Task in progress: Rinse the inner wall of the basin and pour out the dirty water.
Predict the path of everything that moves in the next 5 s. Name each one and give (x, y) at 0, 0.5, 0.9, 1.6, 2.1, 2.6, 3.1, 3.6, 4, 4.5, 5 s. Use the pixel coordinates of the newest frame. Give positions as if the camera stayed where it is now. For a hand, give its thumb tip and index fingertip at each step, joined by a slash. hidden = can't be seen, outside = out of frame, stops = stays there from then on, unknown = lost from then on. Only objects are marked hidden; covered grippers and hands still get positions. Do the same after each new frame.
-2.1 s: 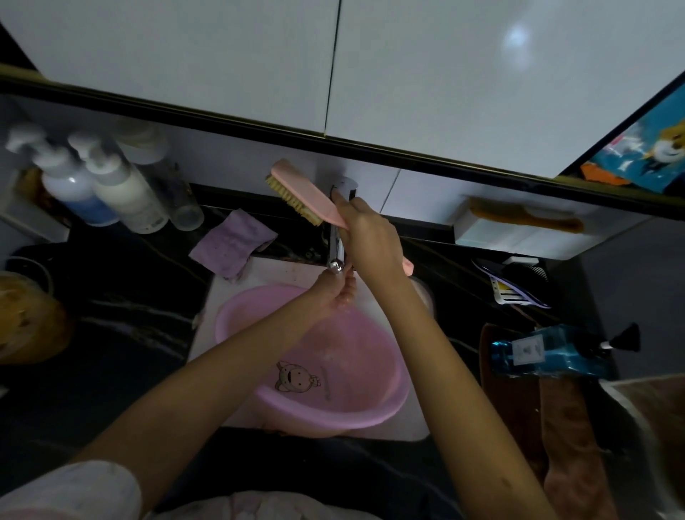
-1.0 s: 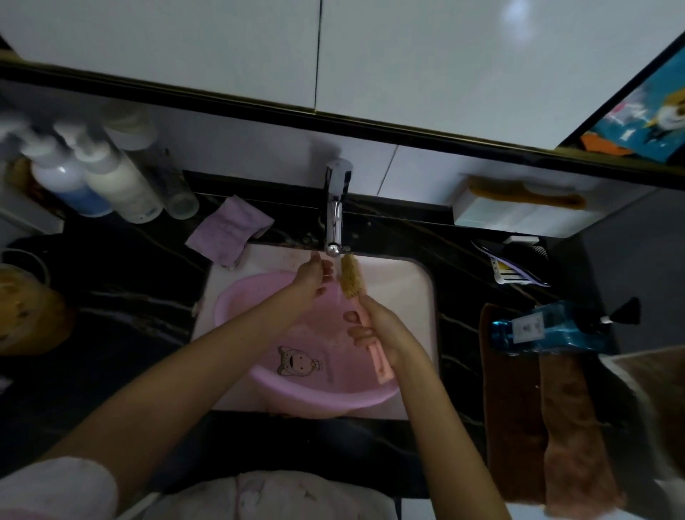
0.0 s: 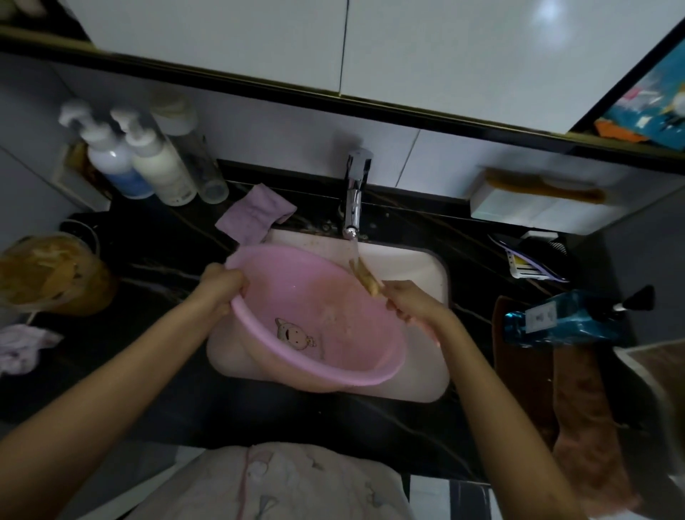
pink plastic basin: (315, 318) (298, 290) (292, 287) (282, 291) (282, 295) (280, 294) (275, 295) (270, 295) (269, 295) (271, 291) (272, 291)
pink scrub brush: (392, 299) (374, 281) (366, 294) (355, 310) (367, 265) (363, 286) (316, 365) (291, 376) (357, 325) (359, 239) (341, 326)
left hand: (239, 292)/(238, 279) (241, 227)/(247, 205) (241, 234)/(247, 212) (224, 256)/(239, 194) (225, 257)/(241, 192) (225, 257)/(239, 191) (226, 258)/(241, 194) (224, 255)/(237, 191) (222, 260)/(241, 196) (222, 246)/(245, 182) (230, 252)/(213, 190)
right hand: (381, 284)/(373, 291) (368, 282)/(355, 267) (362, 294)/(347, 275) (351, 310)/(340, 303) (367, 265)/(365, 264) (353, 286)/(349, 277) (308, 367)/(296, 349) (283, 373)/(260, 356) (347, 320)/(345, 322) (368, 237)/(366, 234) (331, 321)/(328, 324)

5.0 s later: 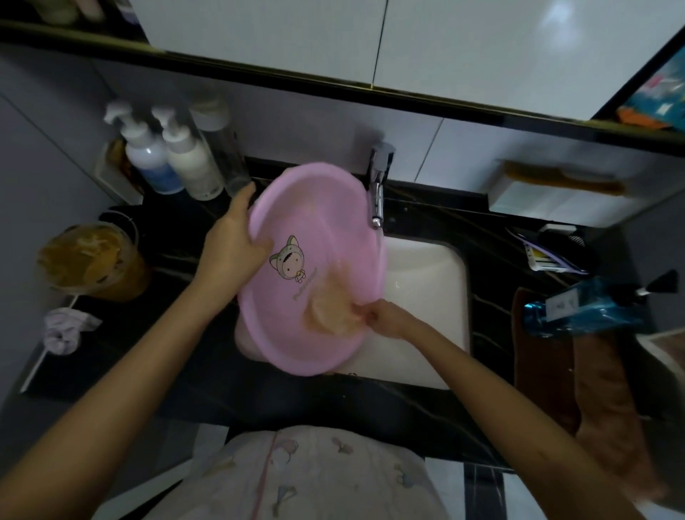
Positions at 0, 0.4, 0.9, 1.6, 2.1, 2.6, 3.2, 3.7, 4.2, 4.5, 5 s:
pink plastic basin: (311, 269) (314, 275) (314, 289) (332, 298) (337, 298) (337, 299) (336, 297) (345, 294) (331, 297) (330, 294) (338, 292)
pink scrub brush: (363, 316) (354, 339) (375, 328) (389, 261) (387, 328) (386, 265) (393, 283) (391, 324) (374, 248) (383, 264) (383, 329)
left hand: (266, 238)/(250, 180) (260, 272)/(234, 200) (254, 240)/(273, 189) (279, 229)/(306, 190) (276, 274)/(270, 211) (292, 229)/(306, 210) (295, 221)/(317, 202) (293, 265)/(287, 203) (295, 228)/(310, 207) (296, 222)/(315, 195) (293, 270)/(286, 210)
right hand: (354, 311)/(350, 315) (353, 342)/(334, 329) (383, 331)/(360, 325) (378, 261)/(378, 262) (392, 331)/(377, 326) (375, 270)/(382, 277) (370, 281)/(381, 287) (398, 328)/(376, 323) (373, 243)/(365, 238) (366, 261)/(378, 271) (375, 335)/(369, 336)

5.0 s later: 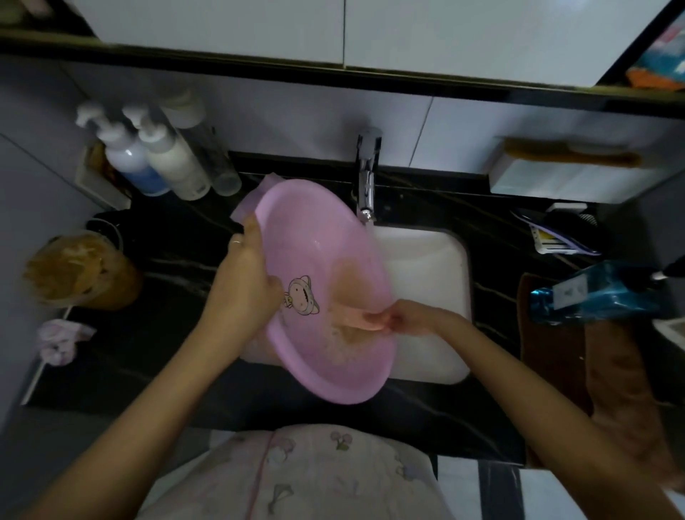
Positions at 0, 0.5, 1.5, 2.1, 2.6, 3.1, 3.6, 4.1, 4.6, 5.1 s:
pink plastic basin: (323, 292) (327, 299) (336, 293) (336, 300) (332, 294) (331, 293) (325, 294) (314, 294) (397, 300) (422, 275)
pink scrub brush: (381, 323) (387, 271) (393, 320) (387, 253) (393, 259) (389, 359) (338, 356) (433, 355) (536, 276) (520, 270)
left hand: (275, 271)/(262, 208) (275, 224)/(299, 207) (295, 279)/(273, 207) (295, 220)/(317, 208) (292, 211)/(320, 203) (292, 211)/(316, 199) (281, 213)/(301, 187) (256, 226)/(277, 195) (319, 283)/(333, 261) (361, 264)/(372, 267)
right hand: (373, 329)/(368, 329) (381, 278)/(375, 275) (389, 324)/(376, 322) (385, 254)/(377, 255) (373, 259)/(384, 264) (390, 358)/(370, 349) (327, 347)/(302, 330) (403, 339)/(412, 345) (500, 272)/(502, 257) (481, 273)/(501, 235)

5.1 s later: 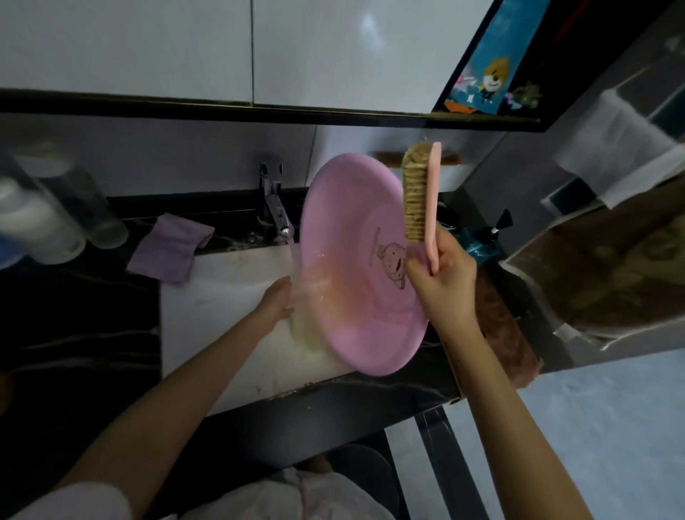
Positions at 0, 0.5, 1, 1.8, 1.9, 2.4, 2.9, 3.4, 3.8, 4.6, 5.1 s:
pink plastic basin: (364, 265) (350, 254) (343, 285) (356, 290) (356, 288) (356, 292) (356, 293) (354, 296) (355, 270) (346, 274) (347, 272)
pink scrub brush: (430, 240) (392, 273) (429, 272) (429, 271) (429, 272) (427, 273) (424, 275) (430, 234) (437, 269) (420, 299) (420, 299)
left hand: (290, 280)/(299, 281) (309, 299)/(306, 278) (309, 291)/(310, 264) (318, 296)/(324, 274) (316, 285)/(320, 258) (331, 319)/(329, 291) (326, 353)/(330, 329) (298, 344)/(290, 324) (287, 281)/(274, 251) (328, 305)/(319, 278) (335, 311)/(323, 283)
right hand: (408, 249)/(410, 220) (379, 260)/(395, 211) (402, 268)/(397, 279) (407, 271)/(410, 282) (407, 272)/(409, 284) (407, 275)/(407, 284) (405, 278)/(400, 276) (416, 226)/(416, 255) (411, 255)/(420, 284) (401, 279)/(395, 292) (403, 280)/(397, 295)

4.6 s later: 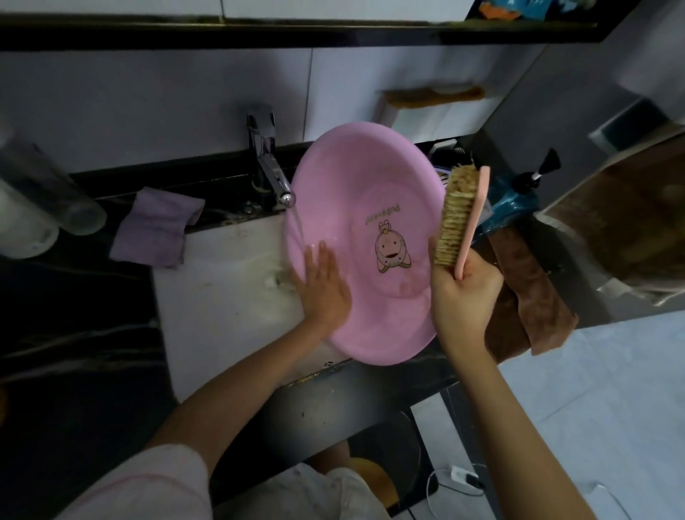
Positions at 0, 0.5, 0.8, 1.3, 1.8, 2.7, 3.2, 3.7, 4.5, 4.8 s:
pink plastic basin: (367, 243) (368, 241) (373, 243) (364, 264) (261, 276) (253, 278) (250, 276) (246, 277) stops
pink scrub brush: (461, 268) (461, 268) (467, 267) (476, 263) (368, 281) (317, 271) (315, 291) (306, 373) (309, 231) (315, 242)
left hand: (343, 276)/(330, 246) (350, 281)/(335, 251) (320, 264)/(326, 231) (283, 271)/(266, 245) (147, 246)/(159, 198) (155, 232)/(136, 165) (153, 231)/(131, 164) (153, 234)/(141, 171) (154, 240)/(139, 168) (153, 241)/(137, 171)
right hand: (436, 245)/(428, 261) (440, 246)/(430, 264) (450, 245)/(436, 257) (460, 248)/(455, 269) (348, 283)/(366, 290) (315, 272)/(292, 259) (312, 293)/(295, 280) (297, 376)/(267, 370) (308, 225)/(309, 228) (302, 245)/(289, 239)

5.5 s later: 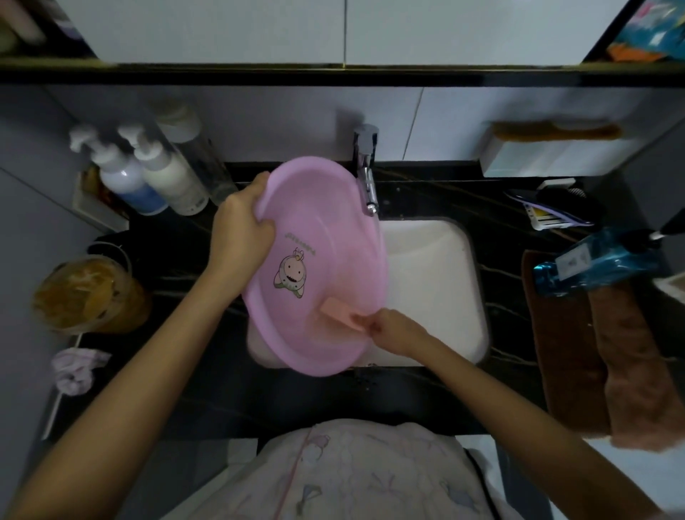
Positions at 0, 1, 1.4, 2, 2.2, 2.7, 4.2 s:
pink plastic basin: (315, 266) (308, 267) (307, 272) (309, 272) (308, 272) (304, 273) (329, 282)
pink scrub brush: (369, 326) (363, 378) (373, 365) (375, 252) (375, 229) (378, 251) (392, 315)
left hand: (261, 223)/(269, 170) (251, 227)/(263, 179) (250, 229)/(260, 178) (251, 227)/(254, 173) (253, 226)/(255, 172) (259, 200)/(279, 167) (265, 271)/(245, 213)
right hand: (352, 320)/(350, 317) (347, 365)/(333, 359) (370, 363)/(349, 350) (365, 257)/(378, 257) (378, 229)/(380, 232) (371, 251)/(370, 246) (406, 319)/(380, 315)

